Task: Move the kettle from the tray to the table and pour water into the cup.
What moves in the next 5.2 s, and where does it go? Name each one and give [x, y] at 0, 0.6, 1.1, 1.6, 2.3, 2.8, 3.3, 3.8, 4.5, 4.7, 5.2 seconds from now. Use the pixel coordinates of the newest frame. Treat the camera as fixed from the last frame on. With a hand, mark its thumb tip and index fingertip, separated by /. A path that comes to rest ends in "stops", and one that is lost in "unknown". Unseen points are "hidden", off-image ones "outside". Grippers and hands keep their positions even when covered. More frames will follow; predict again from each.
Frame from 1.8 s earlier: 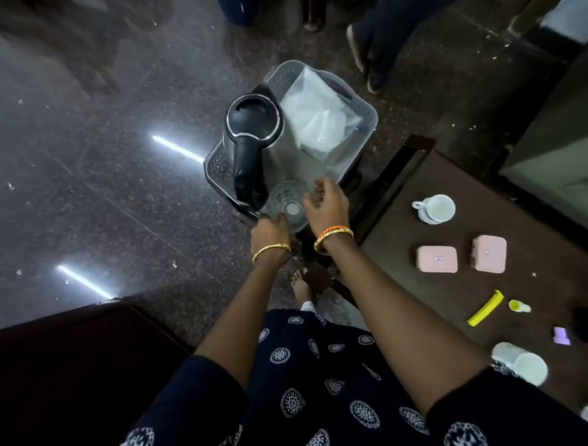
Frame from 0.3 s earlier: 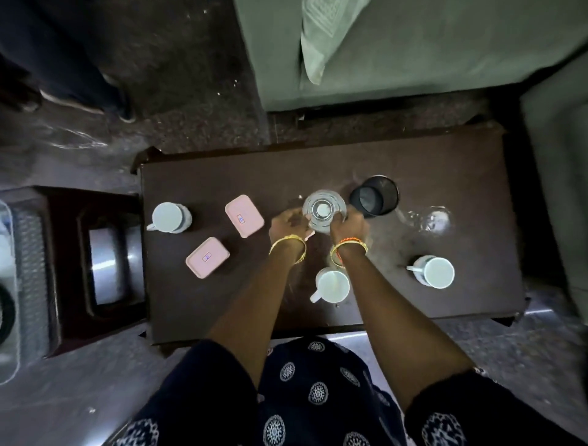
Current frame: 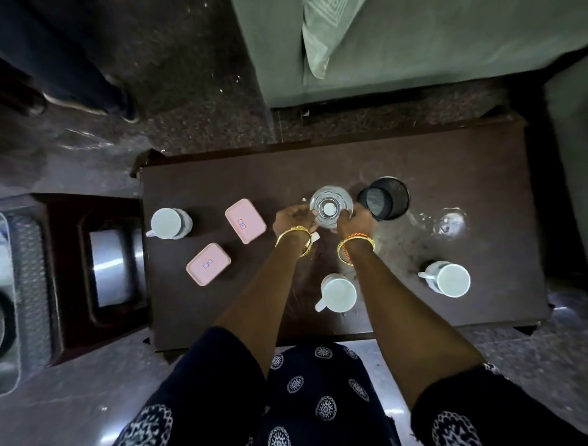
steel kettle with black handle: [6, 324] [6, 324] [6, 324] [6, 324] [7, 310] [49, 293] [310, 255] [389, 250] [393, 248] [394, 252] [397, 260]
left hand: [317, 216]/[311, 212] [279, 223]/[287, 226] [3, 383]/outside outside outside/[11, 376] outside/[6, 423] [238, 301]/[248, 301] [342, 284]/[343, 275] [341, 273]/[352, 285] [340, 272]/[353, 284] [337, 270]/[352, 294]
right hand: [346, 209]/[346, 212] [347, 218]/[358, 224] [84, 298]/[99, 314] outside outside outside [304, 303]/[321, 343] [401, 223]/[411, 269] [366, 195]/[383, 227] [364, 196]/[381, 227] [362, 202]/[383, 233]

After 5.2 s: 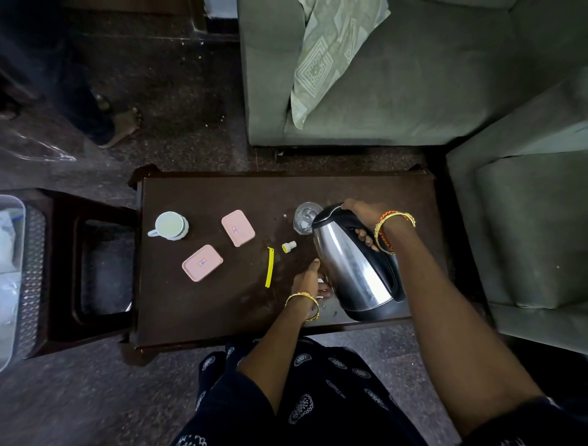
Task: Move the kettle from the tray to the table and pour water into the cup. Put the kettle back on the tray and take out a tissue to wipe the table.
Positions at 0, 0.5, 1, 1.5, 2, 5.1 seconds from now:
steel kettle with black handle: [355, 262] [359, 262] [361, 260] [360, 261] [358, 263] outside
left hand: [317, 259]/[326, 278] [321, 257]/[332, 276] [323, 256]/[336, 277] [322, 257]/[336, 278] [320, 257]/[331, 276] outside
right hand: [340, 205]/[352, 224] [344, 204]/[358, 227] [342, 202]/[361, 224] [344, 201]/[357, 221] [348, 204]/[361, 228] outside

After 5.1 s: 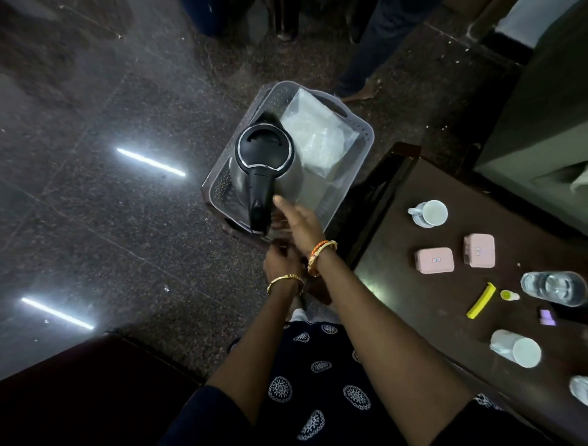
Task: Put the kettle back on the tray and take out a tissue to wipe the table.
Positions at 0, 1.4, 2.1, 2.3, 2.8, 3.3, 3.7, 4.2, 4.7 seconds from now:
clear zip bag of tissues with blue seal: [318, 131] [313, 125] [460, 286] [485, 308] [519, 332] [524, 337] [538, 348] [543, 364] [479, 359]
left hand: [290, 238]/[294, 248] [348, 122]/[324, 137] [454, 277]/[457, 290] [475, 304]/[484, 318] [510, 324]/[497, 319] [503, 328]/[495, 323] [506, 328]/[495, 332] [524, 332]/[513, 336] [491, 336]/[495, 335]
right hand: [272, 199]/[272, 221] [351, 145]/[352, 141] [492, 298]/[493, 294] [517, 316]/[513, 320] [549, 347]/[536, 344] [552, 355]/[547, 354] [567, 363]/outside outside/[580, 348] [482, 333]/[485, 327]

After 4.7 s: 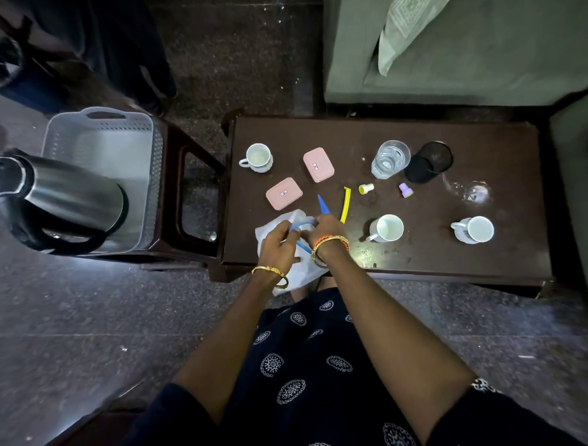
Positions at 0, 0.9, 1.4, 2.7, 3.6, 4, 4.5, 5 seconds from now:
clear zip bag of tissues with blue seal: [292, 253] [304, 225] [300, 225] stops
white tissue: hidden [350, 211] [408, 193] [475, 208] [473, 201] [472, 196] [467, 135] [448, 143]
left hand: [296, 229]/[303, 226] [297, 211]/[293, 219] [342, 204]/[328, 196] [476, 200]/[473, 197] [452, 191]/[446, 191] [454, 192]/[441, 191] [437, 139]/[437, 140] [428, 148]/[426, 148]
right hand: [300, 230]/[311, 224] [376, 205]/[386, 208] [429, 189]/[434, 188] [479, 189]/[487, 187] [499, 196]/[490, 197] [484, 202]/[478, 197] [479, 139]/[478, 143] [460, 147]/[457, 145]

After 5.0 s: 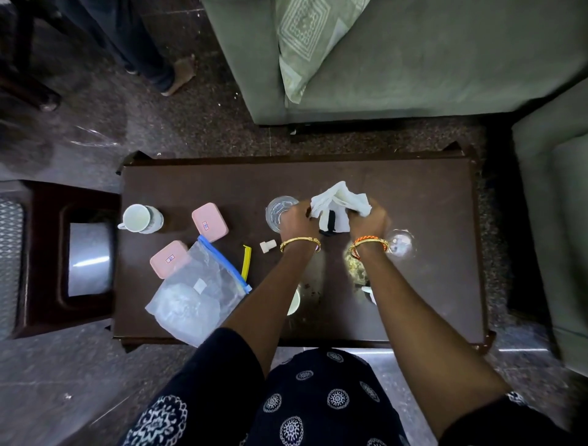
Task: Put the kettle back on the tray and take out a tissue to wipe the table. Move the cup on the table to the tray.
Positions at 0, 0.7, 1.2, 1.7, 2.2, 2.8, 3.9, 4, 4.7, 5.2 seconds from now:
white mug: [293, 302] [293, 302] [293, 302] [284, 297] [287, 297] [165, 312] outside stops
white mug: [370, 293] [370, 293] [370, 293] [389, 296] [383, 294] [238, 278] outside outside outside outside
left hand: [313, 212]/[315, 210] [316, 212]/[317, 211] [300, 235]/[299, 234] [282, 308]/[267, 305] [281, 304]/[281, 307] [161, 319]/[167, 326] outside outside outside [133, 247]/[123, 247]
right hand: [352, 208]/[352, 203] [351, 216]/[356, 208] [372, 227]/[364, 231] [379, 301]/[372, 314] [368, 298]/[370, 292] [239, 289]/[242, 297] outside/[13, 193] outside/[15, 194] outside [207, 251]/[210, 257]

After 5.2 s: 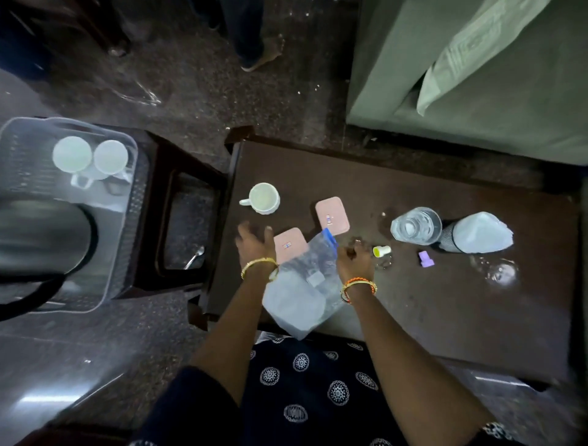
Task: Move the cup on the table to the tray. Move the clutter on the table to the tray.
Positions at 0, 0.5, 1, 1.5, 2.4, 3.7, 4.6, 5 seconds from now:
clear zip bag of tissues with blue seal: [305, 288] [305, 288] [305, 288] [305, 288] [305, 288] [337, 295] [322, 300] [286, 310]
white mug: [264, 199] [263, 200] [141, 156] outside [30, 149] stops
left hand: [269, 229]/[250, 225] [253, 203]/[250, 207] [123, 170]/[134, 177] outside/[3, 164] [44, 165]/[29, 160] [320, 257]/[309, 230] [295, 281]/[269, 243] [259, 292]/[250, 282]
right hand: [343, 246]/[341, 253] [274, 199]/[278, 196] [157, 145]/[158, 143] [8, 121]/[13, 118] [39, 115]/[54, 131] [350, 300]/[352, 301] [358, 278]/[354, 261] [312, 293]/[321, 283]

